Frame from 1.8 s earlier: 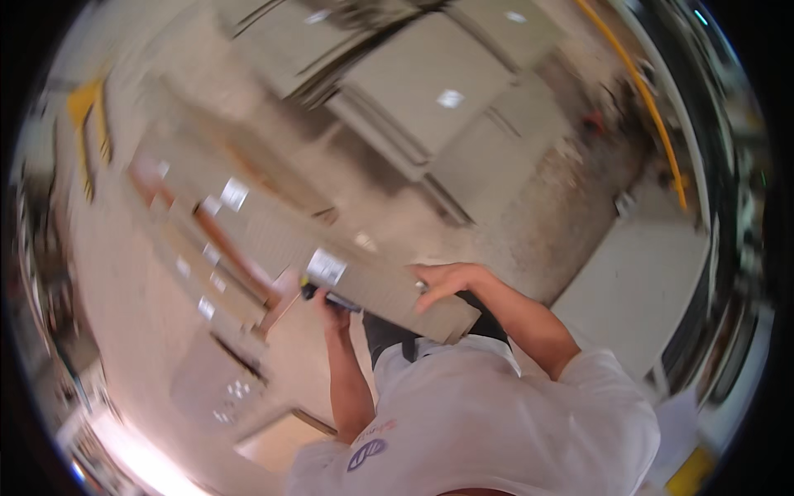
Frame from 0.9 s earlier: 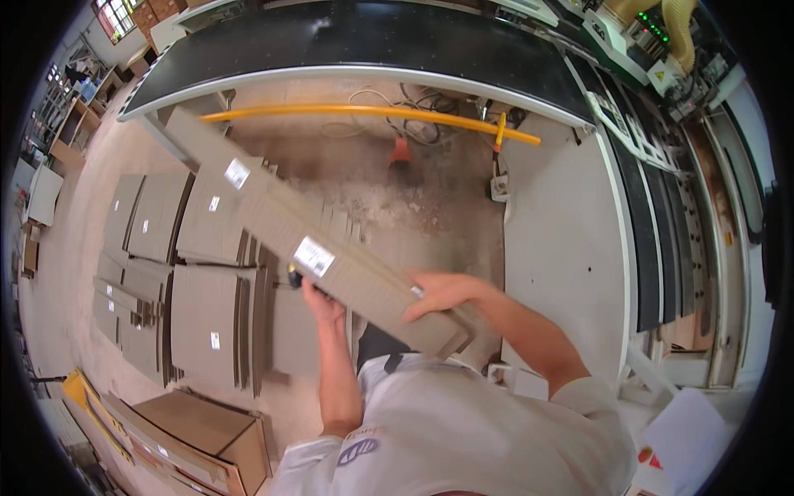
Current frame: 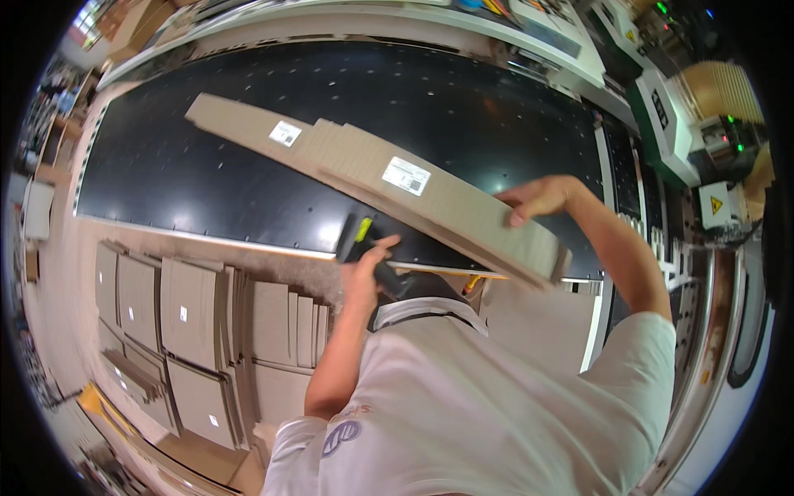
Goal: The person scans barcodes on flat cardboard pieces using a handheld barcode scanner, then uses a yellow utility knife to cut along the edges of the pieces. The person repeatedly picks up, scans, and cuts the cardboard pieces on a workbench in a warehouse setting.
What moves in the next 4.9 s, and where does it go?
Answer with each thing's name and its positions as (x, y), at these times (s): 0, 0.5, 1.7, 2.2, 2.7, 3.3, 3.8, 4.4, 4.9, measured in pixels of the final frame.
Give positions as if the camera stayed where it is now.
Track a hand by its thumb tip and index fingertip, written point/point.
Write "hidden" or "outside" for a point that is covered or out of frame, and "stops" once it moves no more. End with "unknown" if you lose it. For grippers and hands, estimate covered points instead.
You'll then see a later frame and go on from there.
black and yellow barcode scanner: (368, 254) (344, 149) (343, 189) (298, 222) (356, 202) (302, 196) (295, 213) (292, 234) (294, 233)
short tan labeled strip: (440, 198) (467, 186) (442, 182) (428, 190) (424, 187) (425, 176) (442, 151) (432, 157) (432, 157)
long tan labeled strip: (304, 146) (371, 143) (343, 121) (326, 143) stops
left hand: (381, 250)/(388, 246) (360, 163)/(358, 153) (348, 219)/(347, 207) (309, 219)/(297, 200) (366, 229)/(353, 220) (317, 203)/(314, 192) (309, 215)/(304, 206) (294, 226)/(299, 232) (295, 228)/(301, 235)
right hand: (513, 229)/(484, 209) (600, 240)/(597, 236) (549, 214)/(561, 196) (453, 224)/(450, 174) (453, 222)/(451, 171) (463, 208)/(462, 167) (472, 175)/(467, 145) (388, 6)/outside (393, 8)/outside

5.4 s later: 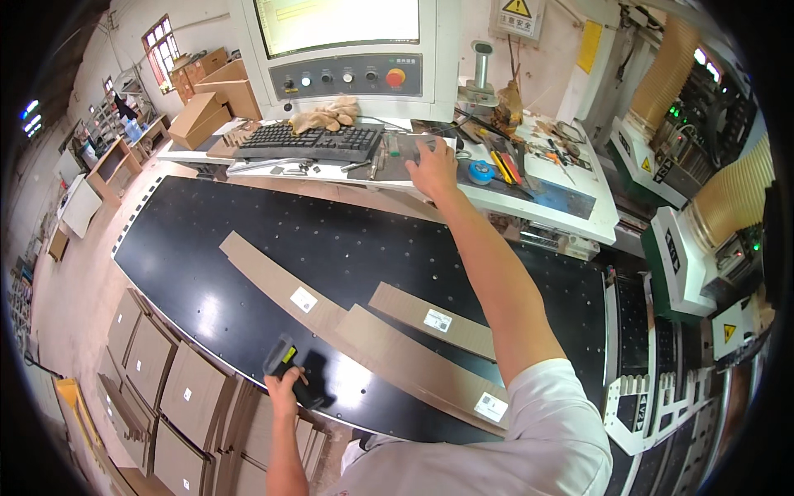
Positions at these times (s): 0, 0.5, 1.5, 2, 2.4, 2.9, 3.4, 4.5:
black and yellow barcode scanner: (288, 368) (328, 342) (389, 328) (364, 315) (259, 359) (258, 371) stops
short tan labeled strip: (447, 325) (447, 325) (447, 325) (442, 327) (440, 322) (515, 314) (528, 316) (550, 287)
left hand: (294, 368)/(296, 362) (340, 363)/(334, 349) (397, 338)/(389, 341) (374, 328)/(374, 323) (255, 349)/(262, 351) (256, 361)/(263, 365) (256, 363)/(263, 367) (251, 366)/(259, 370)
right hand: (410, 164)/(421, 141) (405, 161)/(417, 133) (502, 314)/(510, 289) (455, 350)/(454, 320) (451, 348)/(447, 319) (500, 334)/(512, 316) (510, 334)/(530, 317) (517, 298)/(540, 290)

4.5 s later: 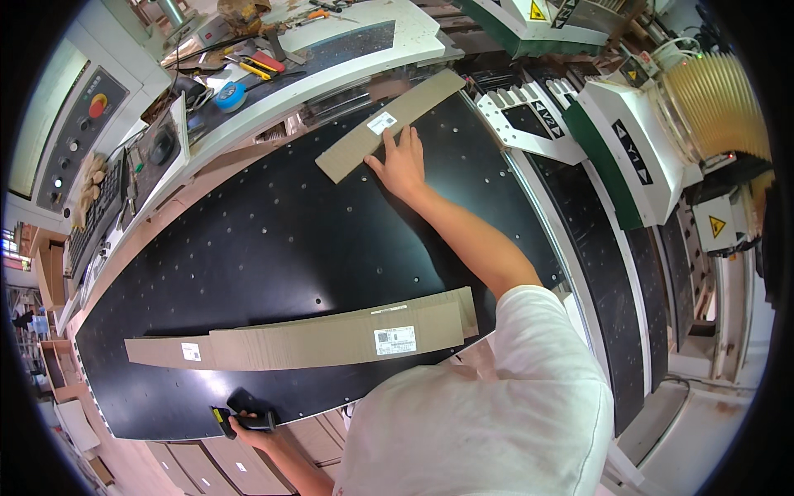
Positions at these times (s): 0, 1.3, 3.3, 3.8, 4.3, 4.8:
black and yellow barcode scanner: (238, 422) (242, 442) (339, 417) (339, 415) (322, 418) (353, 414)
short tan labeled strip: (391, 122) (422, 83) (433, 144) (433, 144) (433, 144) hidden
short tan labeled strip: (341, 339) (341, 339) (321, 240) (333, 232) stops
short tan labeled strip: hidden hidden (336, 347) (331, 341) (312, 289) (330, 287)
left hand: (228, 418)/(237, 414) (252, 436)/(243, 426) (359, 438)/(348, 424) (360, 437)/(350, 428) (344, 436)/(334, 430) (366, 443)/(356, 419)
right hand: (369, 157)/(389, 130) (410, 107)/(415, 102) (383, 257)/(357, 224) (401, 349)/(358, 314) (390, 299)/(353, 270) (398, 291)/(379, 263)

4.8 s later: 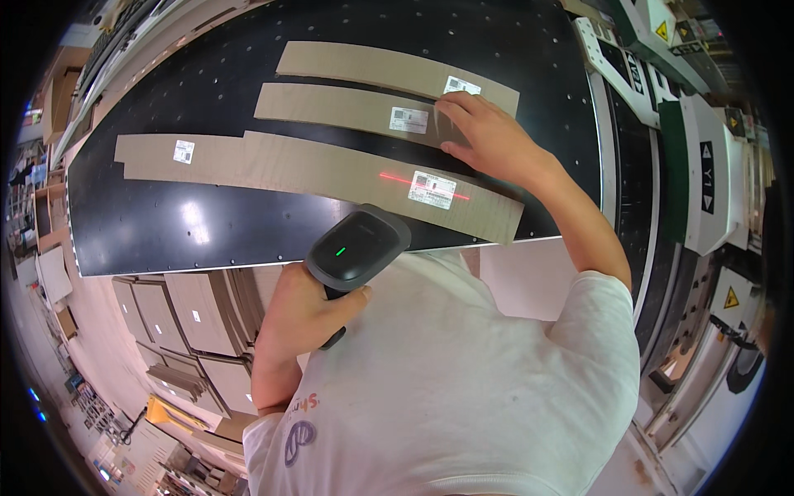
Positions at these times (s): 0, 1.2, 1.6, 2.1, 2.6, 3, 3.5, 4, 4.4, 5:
black and yellow barcode scanner: (356, 254) (209, 138) (197, 181) (237, 263) (183, 257) (171, 244) (267, 265) (270, 270) (261, 271) (264, 284)
short tan labeled strip: (403, 69) (403, 69) (403, 69) (403, 69) (403, 69) (403, 69) (403, 69) (403, 69) (403, 69) (389, 59)
short tan labeled strip: (378, 113) (372, 104) (372, 104) (372, 104) (372, 104) (372, 104) (372, 104) (372, 104) (372, 104) (365, 94)
short tan labeled strip: (385, 179) (354, 176) (342, 171) (352, 150) (352, 150) (352, 150) (352, 150) (352, 150) (352, 150) (356, 132)
long tan labeled strip: (231, 157) (242, 159) (281, 207) (256, 212) (256, 212) (252, 209) (261, 212) (301, 189) (301, 176) (311, 157)
left hand: (357, 295)/(357, 261) (214, 147)/(215, 140) (204, 191)/(206, 184) (245, 283)/(244, 267) (195, 274)/(192, 264) (179, 262)/(178, 257) (279, 276)/(276, 257) (288, 284)/(283, 267) (276, 288)/(271, 277) (270, 307)/(262, 297)
right hand: (449, 145)/(441, 108) (422, 227)/(403, 160) (409, 231)/(397, 166) (380, 224)/(371, 178) (386, 252)/(368, 216) (366, 256)/(355, 204) (290, 246)/(274, 188) (354, 220)/(344, 172) (367, 204)/(349, 174) (372, 185)/(361, 156)

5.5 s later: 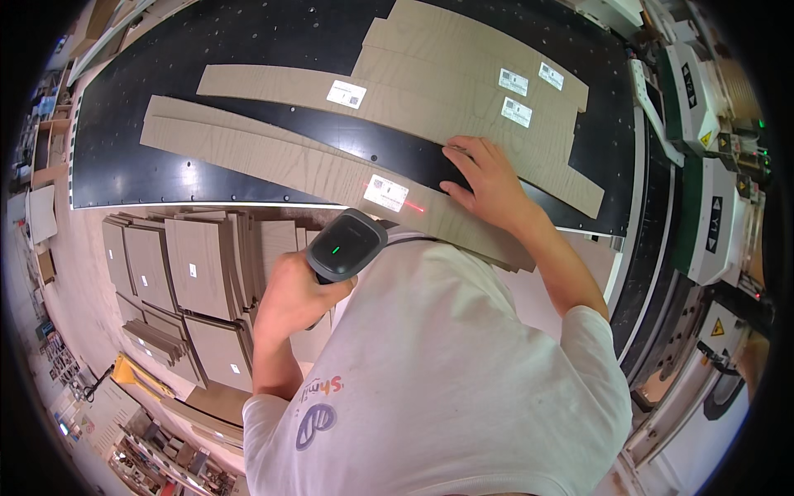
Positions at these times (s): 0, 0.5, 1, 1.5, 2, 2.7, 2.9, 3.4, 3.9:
black and yellow barcode scanner: (345, 248) (341, 248) (311, 228) (305, 220) (297, 216) (296, 216) (292, 220) (295, 249) (315, 253)
short tan labeled strip: (496, 43) (496, 43) (496, 43) (496, 43) (492, 35) (486, 10) (482, 5) stops
short tan labeled strip: (471, 66) (471, 66) (471, 66) (471, 66) (472, 57) (469, 30) (466, 25) stops
short tan labeled strip: (463, 94) (463, 94) (463, 94) (463, 94) (463, 86) (463, 56) (460, 50) stops
long tan labeled strip: (407, 110) (407, 110) (407, 110) (407, 110) (406, 108) (409, 75) stops
long tan labeled strip: (335, 171) (335, 171) (308, 173) (368, 145) (377, 138) (384, 105) (384, 99) stops
left hand: (346, 280)/(335, 268) (343, 278)/(333, 264) (333, 239)/(324, 213) (320, 235)/(315, 215) (316, 231)/(309, 217) (313, 229)/(306, 217) (311, 234)/(304, 222) (299, 277)/(289, 270) (320, 285)/(308, 275)
right hand: (449, 186)/(449, 152) (418, 233)/(413, 174) (401, 225)/(389, 168) (467, 201)/(460, 163) (475, 187)/(477, 143) (482, 145)/(481, 104) (484, 137)/(482, 97) (474, 149)/(476, 112) (424, 216)/(415, 176)

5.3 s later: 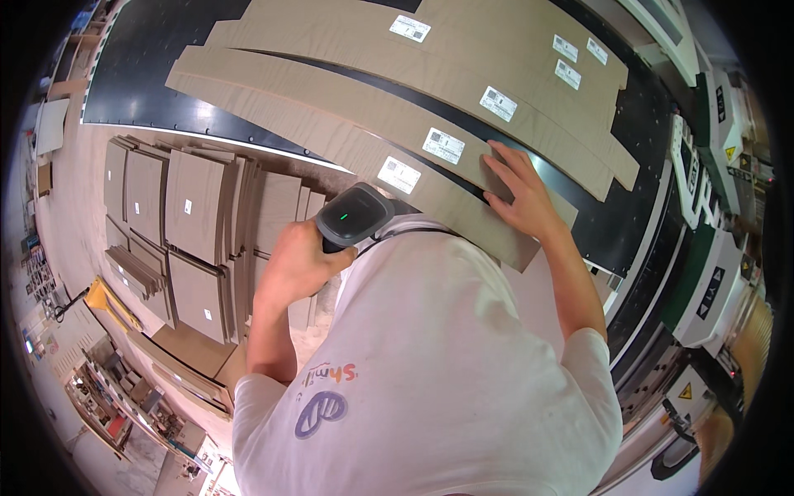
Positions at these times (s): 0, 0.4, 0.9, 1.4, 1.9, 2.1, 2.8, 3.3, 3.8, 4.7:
black and yellow barcode scanner: (354, 218) (365, 177) (370, 186) (409, 165) (418, 140) (429, 112) (429, 108) (429, 108) (429, 104) (403, 90)
short tan labeled strip: hidden hidden hidden hidden hidden hidden (634, 45) (597, 30) (590, 24) (465, 112)
long tan labeled strip: (391, 120) (381, 123) (404, 117) (414, 113) (452, 123) stops
long tan labeled strip: (354, 149) (354, 149) (339, 162) (369, 141) (375, 133) stops
left hand: (347, 253)/(334, 240) (379, 195)/(378, 182) (389, 199)/(385, 183) (419, 182)/(421, 175) (429, 143)/(433, 135) (438, 108)/(438, 104) (439, 114)/(436, 113) (441, 115)/(439, 116) (441, 111)/(436, 113) (414, 85)/(402, 81)
right hand: (492, 195)/(488, 159) (484, 202)/(479, 168) (507, 199)/(504, 174) (519, 189)/(525, 173) (547, 187)/(558, 173) (575, 173)/(586, 160) (628, 75)/(633, 64) (597, 45)/(600, 32) (595, 42)/(594, 23) (566, 43)/(576, 20)

